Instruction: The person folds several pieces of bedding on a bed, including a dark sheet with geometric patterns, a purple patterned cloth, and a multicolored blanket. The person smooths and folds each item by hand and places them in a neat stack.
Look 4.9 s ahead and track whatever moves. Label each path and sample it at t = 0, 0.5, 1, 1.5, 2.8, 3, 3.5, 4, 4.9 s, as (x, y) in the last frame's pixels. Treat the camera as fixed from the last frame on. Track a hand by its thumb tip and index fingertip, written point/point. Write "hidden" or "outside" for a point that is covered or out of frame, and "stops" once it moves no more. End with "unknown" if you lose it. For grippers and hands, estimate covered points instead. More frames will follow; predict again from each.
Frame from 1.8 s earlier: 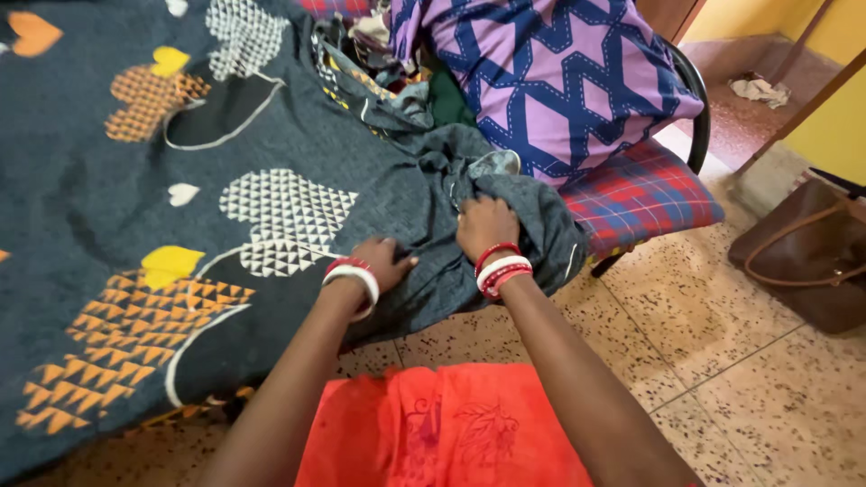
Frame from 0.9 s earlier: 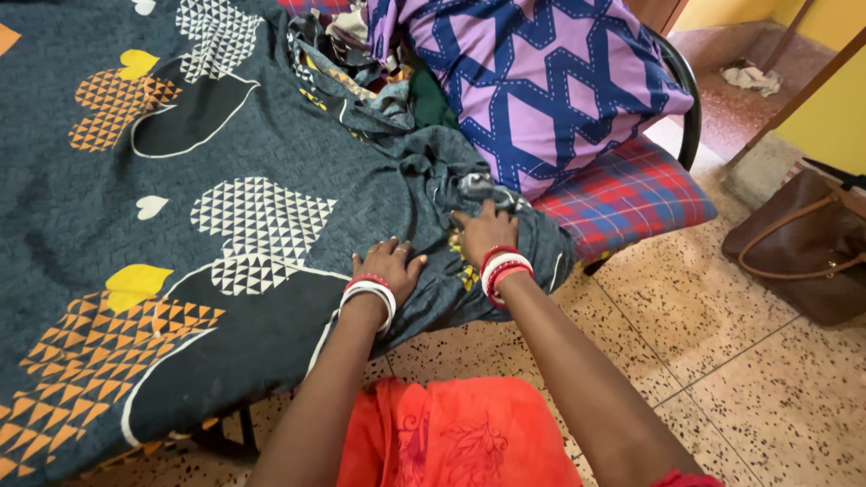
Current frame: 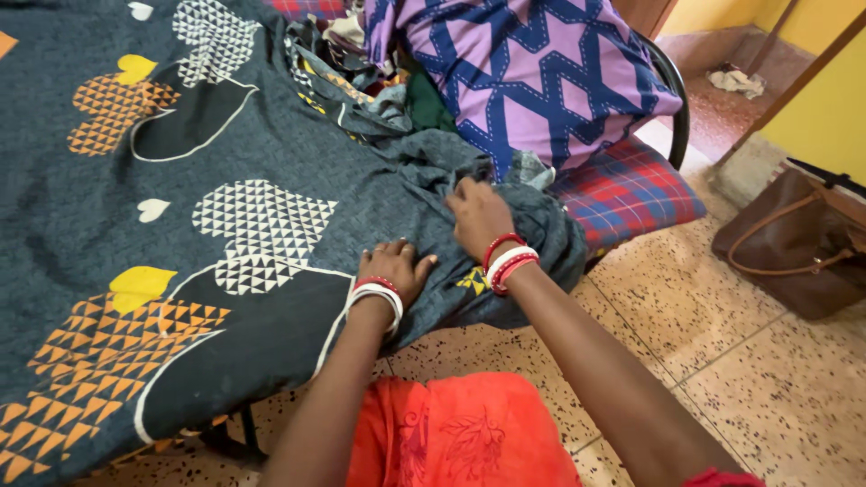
dark grey bedsheet with heart patterns: (216, 210) (202, 214) (214, 229) (224, 232) (236, 225) (241, 221) (243, 221) (258, 217) (242, 196)
left hand: (432, 259)/(410, 248) (427, 259)/(400, 248) (411, 263)/(399, 250) (424, 270)/(407, 254) (464, 280)/(457, 264) (461, 266)/(454, 258) (475, 298)/(460, 254) (452, 252)/(456, 228) (488, 258)/(483, 221)
right hand: (458, 214)/(446, 203) (485, 225)/(493, 211) (422, 254)/(421, 246) (487, 253)/(488, 236) (531, 285)/(525, 266) (547, 288)/(540, 270) (529, 275)/(526, 266) (528, 266)/(532, 253) (553, 181)/(571, 184)

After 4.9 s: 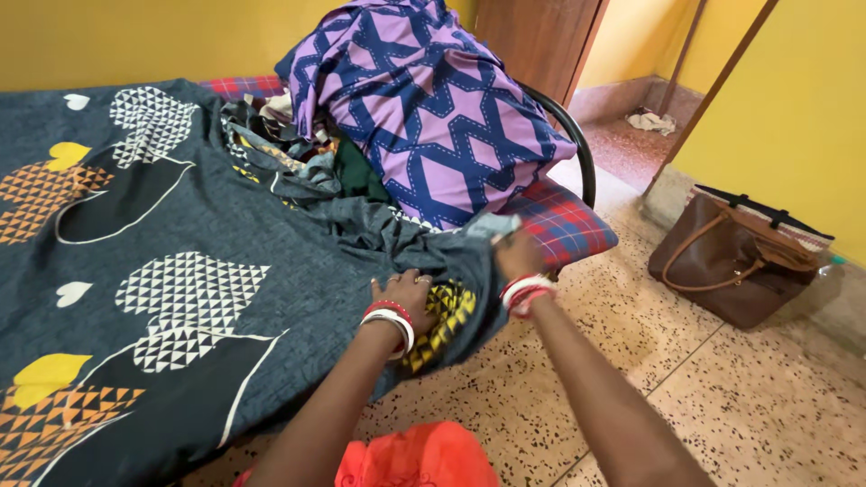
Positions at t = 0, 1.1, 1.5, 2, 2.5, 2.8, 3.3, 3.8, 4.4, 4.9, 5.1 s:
dark grey bedsheet with heart patterns: (176, 277) (222, 282) (231, 287) (224, 296) (224, 305) (224, 306) (220, 310) (219, 306) (212, 303) (204, 306) (199, 301)
left hand: (433, 319)/(427, 281) (449, 330)/(420, 293) (450, 317)/(422, 293) (451, 326)/(424, 300) (438, 346)/(420, 305) (414, 323)/(413, 316) (414, 341)/(405, 299) (402, 304)/(405, 296) (396, 304)/(400, 287) (413, 325)/(413, 305) (411, 347)/(421, 324)
right hand: (495, 237)/(514, 238) (504, 271)/(508, 260) (544, 273)/(549, 256) (497, 281)/(500, 279) (498, 306)/(492, 289) (472, 349)/(460, 316) (474, 297)/(467, 286) (463, 359)/(454, 330) (457, 309)/(452, 307) (421, 334)/(427, 309) (431, 335)/(436, 322)

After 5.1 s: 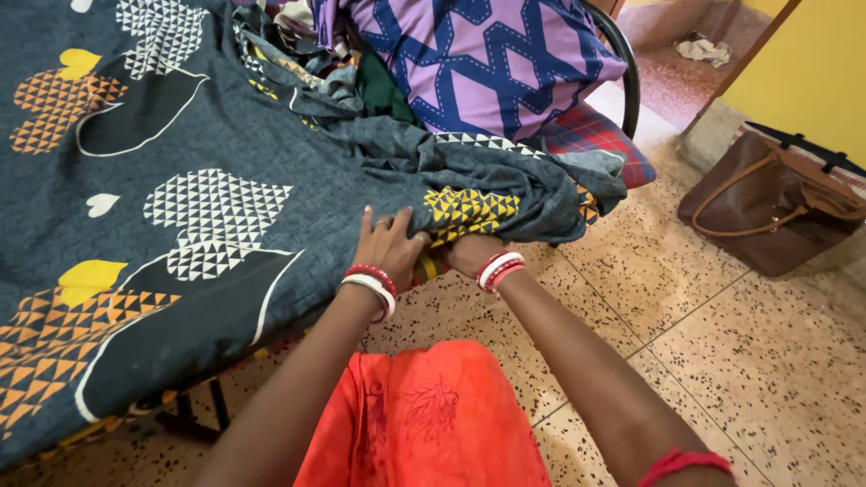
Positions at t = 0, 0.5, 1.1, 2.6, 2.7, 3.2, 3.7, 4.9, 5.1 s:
dark grey bedsheet with heart patterns: (203, 203) (201, 214) (180, 210) (152, 215) (156, 212) (168, 218) (89, 224) stops
left hand: (412, 259)/(422, 238) (409, 288)/(438, 266) (332, 269)/(299, 254) (266, 177)/(255, 159) (260, 165)/(249, 147) (254, 143)/(242, 127) (257, 177)/(239, 166) outside outside
right hand: (431, 251)/(437, 240) (443, 216)/(441, 206) (454, 214)/(463, 198) (315, 165)/(321, 151) (310, 151)/(324, 152) (278, 165)/(276, 152) (312, 174)/(305, 148) outside outside

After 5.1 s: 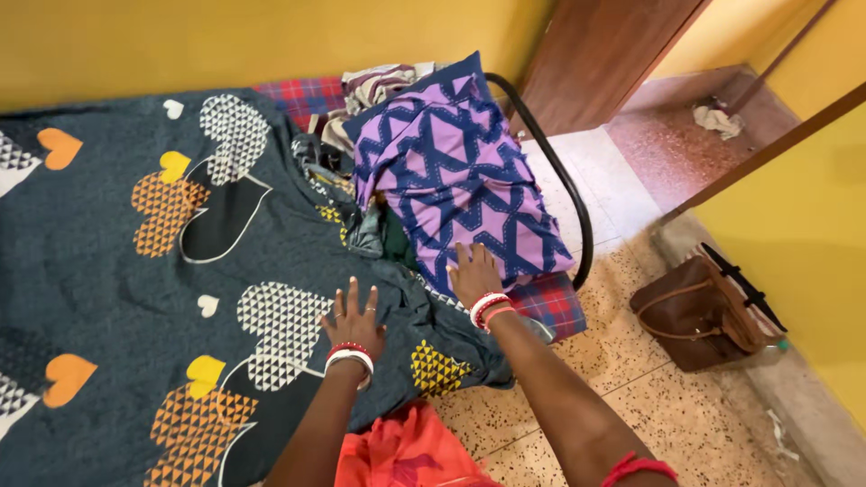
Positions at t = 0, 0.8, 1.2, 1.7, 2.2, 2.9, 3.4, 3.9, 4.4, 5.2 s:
purple and navy patterned pillow: (457, 183) (457, 183) (457, 183) (457, 183) (457, 183) (466, 185) (497, 183) (504, 179) (457, 243) (376, 275)
left hand: (383, 329)/(373, 288) (380, 264)/(379, 225) (409, 234)/(404, 199) (464, 211)/(452, 174) (448, 208)/(443, 196) (450, 199)/(447, 195) (462, 172)/(461, 170) (452, 143)/(450, 136) (404, 181)/(405, 178) (308, 250)/(306, 244)
right hand: (448, 270)/(459, 243) (489, 222)/(503, 199) (506, 201)/(516, 178) (504, 204)/(506, 160) (499, 205)/(501, 161) (524, 175)/(519, 168) (552, 154)/(547, 145) (560, 126)/(555, 113) (514, 182)/(511, 174) (420, 213)/(415, 208)

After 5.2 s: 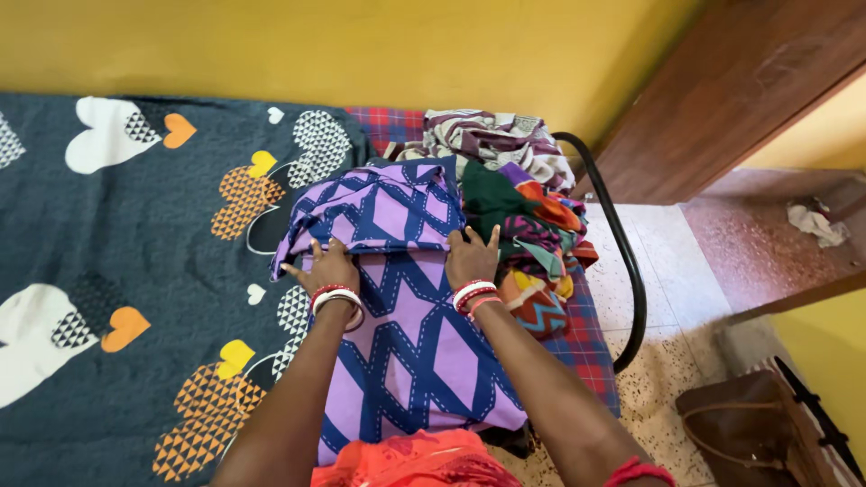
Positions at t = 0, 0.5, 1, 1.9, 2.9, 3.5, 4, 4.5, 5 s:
purple and navy patterned pillow: (399, 298) (353, 287) (325, 294) (301, 287) (210, 286) (199, 280) (176, 260) stops
left hand: (343, 258)/(343, 252) (258, 240)/(265, 236) (220, 242)/(227, 234) (159, 241)/(172, 239) (39, 205)/(55, 201) (106, 214)/(100, 201) (118, 227)/(109, 203) (128, 248)/(122, 217) (161, 264)/(154, 229)
right hand: (455, 249)/(451, 243) (375, 234)/(372, 232) (337, 240)/(333, 238) (287, 228)/(285, 226) (167, 201)/(168, 196) (152, 215)/(158, 205) (152, 219)/(164, 198) (147, 229)/(169, 206) (201, 252)/(225, 228)

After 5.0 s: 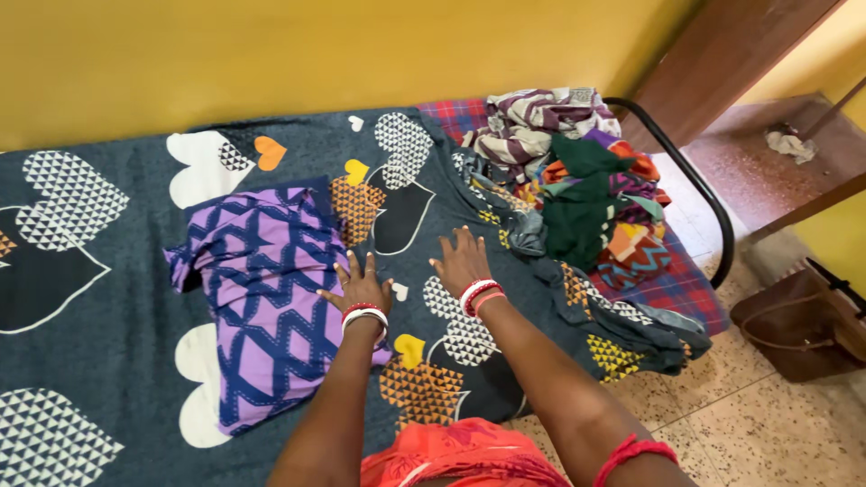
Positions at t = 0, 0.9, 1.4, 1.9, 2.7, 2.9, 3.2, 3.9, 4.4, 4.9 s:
left hand: (390, 284)/(369, 255) (531, 296)/(514, 264) (554, 276)/(539, 243) (556, 263)/(543, 231) (643, 259)/(624, 230) (657, 261)/(640, 230) (659, 247)/(643, 217) (632, 212)/(617, 184) (635, 199)/(618, 166) (637, 202)/(617, 167)
right hand: (432, 262)/(442, 237) (587, 278)/(598, 256) (615, 265)/(629, 245) (614, 251)/(629, 231) (697, 242)/(708, 219) (709, 244)/(720, 223) (712, 234)/(723, 213) (678, 202)/(686, 184) (658, 187)/(664, 167) (638, 178)/(638, 157)

